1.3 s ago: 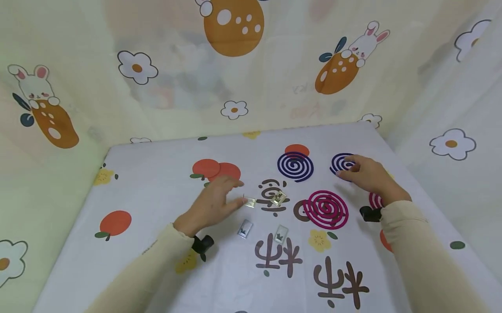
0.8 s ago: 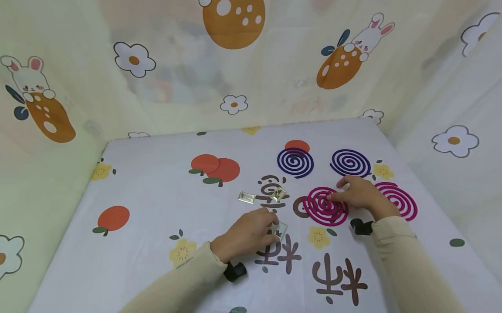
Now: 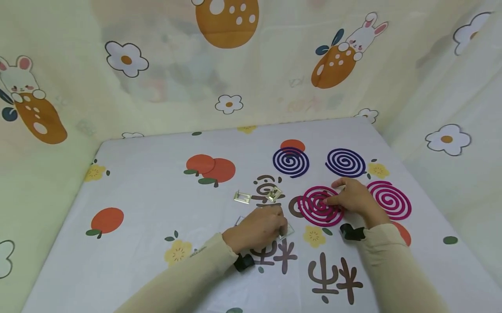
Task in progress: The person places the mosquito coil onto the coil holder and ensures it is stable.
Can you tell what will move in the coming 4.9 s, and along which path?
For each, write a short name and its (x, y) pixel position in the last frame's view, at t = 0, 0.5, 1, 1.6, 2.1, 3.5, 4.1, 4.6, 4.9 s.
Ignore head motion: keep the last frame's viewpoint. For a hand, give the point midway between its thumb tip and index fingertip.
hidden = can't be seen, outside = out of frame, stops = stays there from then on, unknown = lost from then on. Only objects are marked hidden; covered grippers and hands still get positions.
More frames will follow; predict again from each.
pink mosquito coil: (321, 206) (320, 208) (312, 208) (298, 215) (293, 221) (287, 226) stops
left hand: (288, 229) (284, 235) (287, 240) (291, 243) stops
right hand: (333, 195) (331, 196) (323, 195) (308, 200) (303, 205) (297, 210) stops

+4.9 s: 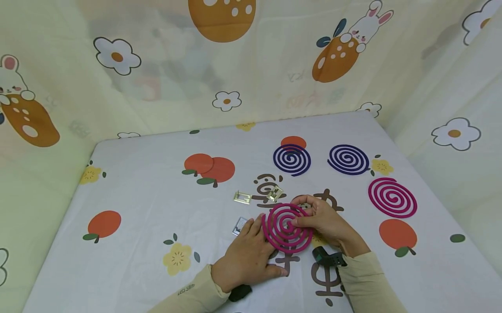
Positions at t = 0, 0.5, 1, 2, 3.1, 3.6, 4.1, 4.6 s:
pink mosquito coil: (288, 228) (288, 228) (289, 228) (288, 228) (289, 229) (294, 228) (308, 217) (320, 213)
right hand: (297, 211) (297, 212) (297, 213) (298, 212) (307, 223) (310, 224) (324, 216) (335, 211)

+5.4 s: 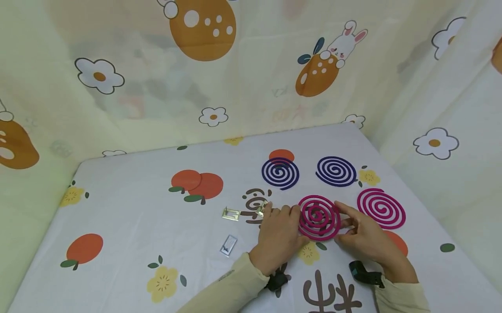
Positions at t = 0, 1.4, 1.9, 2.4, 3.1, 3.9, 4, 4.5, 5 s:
pink mosquito coil: (381, 209) (381, 209) (380, 209) (376, 213) (377, 216) (350, 222) (341, 223) (299, 234) (278, 243)
silver metal coil holder: (228, 245) (230, 243) (229, 244) (237, 246) (253, 251) (263, 253) stops
left hand: (310, 222) (239, 237) (239, 248) (245, 248) (259, 254) (268, 252) (266, 252) (262, 266) (264, 268)
right hand: (339, 218) (402, 197) (397, 204) (392, 209) (393, 208) (369, 211) (358, 213) (313, 221) (288, 224)

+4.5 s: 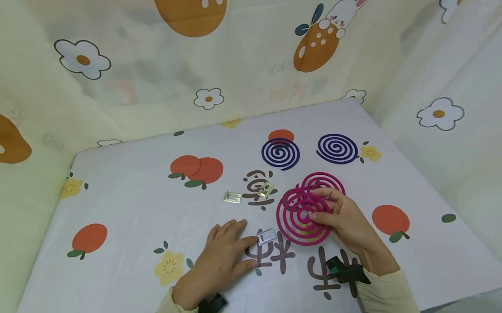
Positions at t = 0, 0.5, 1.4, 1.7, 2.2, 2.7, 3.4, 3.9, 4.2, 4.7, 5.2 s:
pink mosquito coil: (304, 217) (283, 226) (268, 232) (267, 234) (265, 235) stops
right hand: (316, 202) (291, 206) (274, 214) (273, 215) (270, 216) stops

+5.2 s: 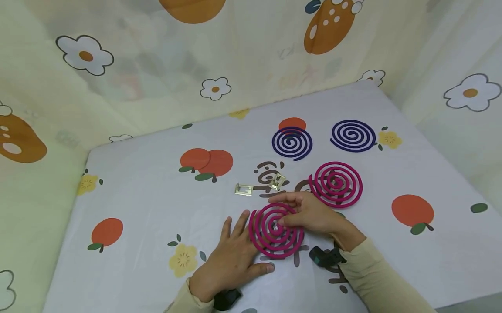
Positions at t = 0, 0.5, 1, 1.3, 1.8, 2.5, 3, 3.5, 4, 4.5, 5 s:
pink mosquito coil: (276, 230) (277, 230) (276, 229) (277, 230) (278, 230) (281, 231) (296, 231) (330, 236) (361, 242) (390, 238) (400, 214)
right hand: (280, 210) (281, 208) (280, 210) (282, 210) (284, 210) (297, 223) (312, 226) (345, 232) (376, 241) (398, 239) (411, 218)

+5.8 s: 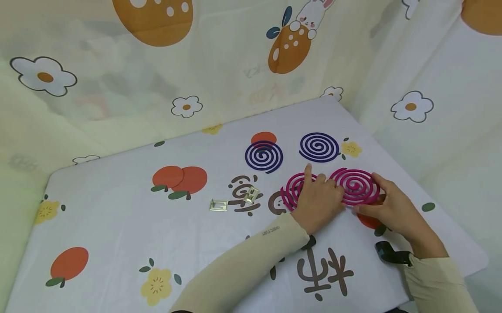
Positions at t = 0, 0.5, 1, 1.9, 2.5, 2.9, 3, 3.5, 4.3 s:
pink mosquito coil: (355, 187) (349, 182) (351, 181) (339, 177) stops
dark purple mosquito coil: (264, 156) (264, 156) (264, 156) (264, 156) (265, 158) (262, 160) (257, 161) (247, 171) (246, 175)
gold metal coil holder: (252, 195) (252, 195) (252, 195) (252, 195) (252, 195) (252, 195) (252, 195) (252, 195) (246, 204)
left hand: (347, 197) (346, 191) (340, 178) (273, 155) (267, 161) (263, 167) (259, 169) (253, 166) (249, 165)
right hand: (366, 189) (361, 182) (364, 177) (344, 174) (338, 179) (323, 181) (319, 183) (281, 198) (256, 209)

